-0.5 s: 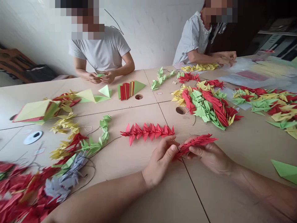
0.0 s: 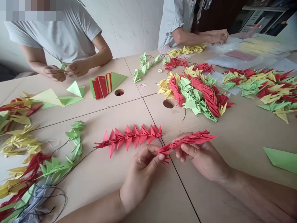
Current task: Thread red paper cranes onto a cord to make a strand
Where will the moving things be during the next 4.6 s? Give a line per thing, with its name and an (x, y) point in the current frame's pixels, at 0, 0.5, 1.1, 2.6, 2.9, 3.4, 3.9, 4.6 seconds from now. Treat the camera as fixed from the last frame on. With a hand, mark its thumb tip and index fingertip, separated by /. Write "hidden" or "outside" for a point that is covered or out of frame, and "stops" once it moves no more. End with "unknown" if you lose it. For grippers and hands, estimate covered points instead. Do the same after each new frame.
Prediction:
bunch of red paper cranes: (188, 141) (194, 141) (197, 140) (188, 139) (190, 138) (189, 138) (193, 140) (192, 145)
single red paper crane: hidden hidden (166, 159) (162, 161) (164, 159) (162, 158) (162, 160) (167, 171)
left hand: (164, 153)/(164, 154) (166, 156)/(166, 156) (167, 157)/(167, 157) (170, 164)/(166, 150) (170, 164)/(170, 153) (167, 160)/(166, 156) (166, 161)/(167, 161) (163, 155)/(169, 149)
right hand: (181, 144)/(177, 145) (185, 147)/(179, 149) (184, 146)/(177, 145) (179, 144)/(179, 154) (180, 142)/(180, 151) (181, 142)/(179, 151) (181, 146)/(183, 157) (178, 149)/(183, 159)

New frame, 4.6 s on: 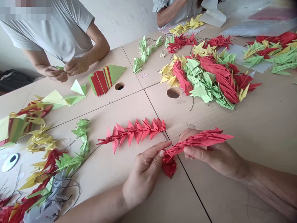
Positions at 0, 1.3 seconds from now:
left hand: (165, 151)/(172, 144) (167, 155)/(164, 153)

